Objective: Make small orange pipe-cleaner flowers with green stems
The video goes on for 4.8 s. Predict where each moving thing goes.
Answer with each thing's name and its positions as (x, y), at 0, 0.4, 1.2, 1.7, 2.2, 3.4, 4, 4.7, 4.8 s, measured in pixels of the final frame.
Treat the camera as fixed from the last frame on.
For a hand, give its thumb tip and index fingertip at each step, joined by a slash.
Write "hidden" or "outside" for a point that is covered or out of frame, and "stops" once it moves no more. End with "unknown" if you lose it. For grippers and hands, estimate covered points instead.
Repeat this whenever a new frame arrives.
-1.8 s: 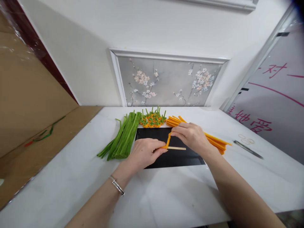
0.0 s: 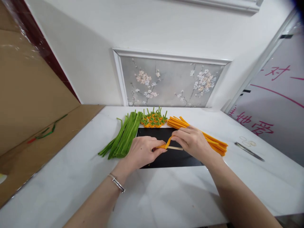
thin wooden stick: (166, 147) (167, 145) (161, 140) (166, 148) (167, 144) (165, 145) (165, 144) (163, 140) (162, 139)
left hand: (165, 149)/(164, 146) (165, 146)/(165, 145) (158, 141)/(162, 137) (165, 150)/(167, 147) (164, 145)/(168, 144) (167, 146)/(162, 149) (167, 146)/(162, 149) (164, 141)/(162, 142) (162, 140)/(163, 138)
right hand: (172, 137)/(173, 138) (172, 138)/(173, 142) (168, 149)/(174, 155) (171, 138)/(171, 141) (174, 140)/(167, 140) (178, 143)/(168, 142) (176, 137)/(168, 136) (170, 146)/(171, 151) (169, 148)/(172, 154)

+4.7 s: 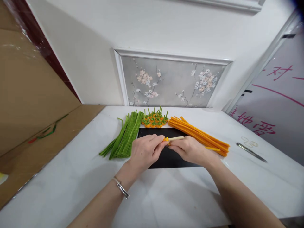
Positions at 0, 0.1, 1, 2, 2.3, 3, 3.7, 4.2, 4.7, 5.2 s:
orange pipe cleaner: (167, 140) (167, 141) (172, 142) (169, 145) (167, 146) (172, 144) (169, 141) (167, 141) (166, 144) (171, 145)
thin wooden stick: (164, 141) (163, 139) (164, 145) (162, 141) (160, 143) (165, 147) (163, 141) (160, 139) (158, 141) (161, 147)
left hand: (165, 141)/(164, 143) (164, 140)/(164, 138) (167, 146)/(167, 145) (165, 142)/(167, 137) (162, 144)/(162, 145) (170, 148)/(168, 147) (167, 142)/(168, 138) (162, 139)/(166, 134) (162, 142)/(166, 141) (168, 148)/(168, 147)
right hand: (172, 146)/(172, 151) (171, 148)/(174, 154) (175, 137)/(174, 138) (172, 154)/(184, 158) (173, 152)/(181, 158) (175, 138)/(174, 140) (172, 146)/(177, 152) (170, 149)/(182, 157) (171, 149)/(176, 155) (175, 136)/(175, 138)

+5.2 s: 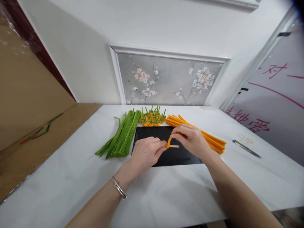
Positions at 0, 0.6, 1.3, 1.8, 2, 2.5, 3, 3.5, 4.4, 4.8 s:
orange pipe cleaner: (169, 143) (166, 141) (165, 142) (168, 144) (167, 142) (163, 141) (164, 141) (167, 143) (165, 140) (163, 141)
thin wooden stick: (159, 146) (156, 140) (155, 142) (159, 145) (158, 143) (153, 139) (153, 141) (154, 144) (154, 142) (151, 141)
left hand: (165, 147)/(166, 146) (162, 140)/(165, 138) (160, 143)/(163, 140) (168, 146)/(166, 146) (166, 144)/(167, 140) (160, 139)/(161, 138) (159, 140)/(164, 133) (165, 145)/(164, 142) (162, 141)/(165, 135) (160, 141)/(162, 136)
right hand: (172, 134)/(172, 137) (172, 143)/(178, 151) (171, 140)/(169, 142) (172, 136)/(171, 141) (173, 142)/(173, 148) (169, 152)/(181, 159) (172, 144)/(175, 151) (172, 139)/(170, 142) (169, 147)/(177, 153) (169, 150)/(179, 156)

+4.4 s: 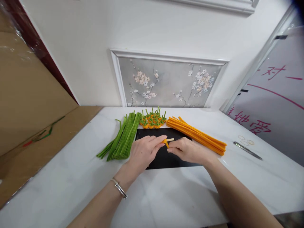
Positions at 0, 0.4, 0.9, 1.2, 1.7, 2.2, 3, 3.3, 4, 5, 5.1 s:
orange pipe cleaner: (166, 142) (163, 143) (167, 144) (168, 146) (165, 142) (164, 142) (161, 139) (160, 140) (169, 146) (163, 141) (164, 140)
thin wooden stick: (155, 144) (152, 143) (153, 146) (154, 147) (153, 145) (152, 144) (150, 142) (149, 143) (154, 147) (151, 144) (151, 144)
left hand: (162, 143)/(165, 137) (160, 143)/(162, 138) (165, 146)/(162, 147) (167, 149)/(164, 151) (164, 144)/(165, 142) (161, 142)/(166, 139) (159, 138)/(163, 141) (157, 139)/(161, 139) (165, 149)/(167, 149) (160, 141)/(165, 138) (161, 141)/(165, 138)
right hand: (170, 149)/(177, 155) (170, 152)/(180, 158) (172, 138)/(171, 142) (171, 138)/(173, 144) (170, 149)/(178, 156) (169, 150)/(177, 156) (168, 149)/(170, 153) (168, 149)/(172, 155) (172, 136)/(173, 138) (169, 150)/(178, 156) (169, 149)/(178, 156)

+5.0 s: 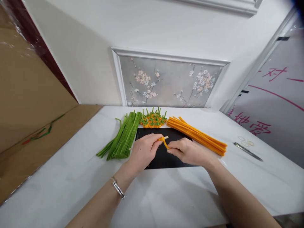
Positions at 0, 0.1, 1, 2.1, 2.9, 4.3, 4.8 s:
left hand: (160, 140)/(165, 138) (161, 141)/(166, 138) (164, 146)/(166, 146) (159, 140)/(164, 137) (164, 146)/(168, 145) (160, 140)/(164, 135) (163, 144)/(168, 142)
right hand: (169, 150)/(178, 156) (170, 149)/(179, 155) (171, 139)/(172, 142) (169, 150)/(177, 156) (172, 138)/(172, 142) (167, 145)/(167, 148) (169, 143)/(171, 150)

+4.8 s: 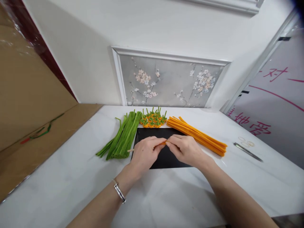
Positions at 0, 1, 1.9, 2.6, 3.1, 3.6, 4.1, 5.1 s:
thin wooden stick: (148, 146) (152, 146) (152, 157) (152, 149) (152, 147) (152, 148) (152, 147) (148, 146)
left hand: (163, 144)/(168, 142) (167, 146)/(170, 143) (168, 145)/(167, 154) (168, 143)/(173, 141) (167, 141)/(172, 138) (167, 141)/(168, 148) (166, 140)/(168, 145) (162, 141)/(162, 131)
right hand: (170, 143)/(171, 150) (169, 140)/(173, 143) (170, 146)/(165, 142) (168, 143)/(168, 143) (169, 141)/(166, 137) (169, 141)/(166, 137) (168, 138)/(164, 137) (171, 135)/(166, 134)

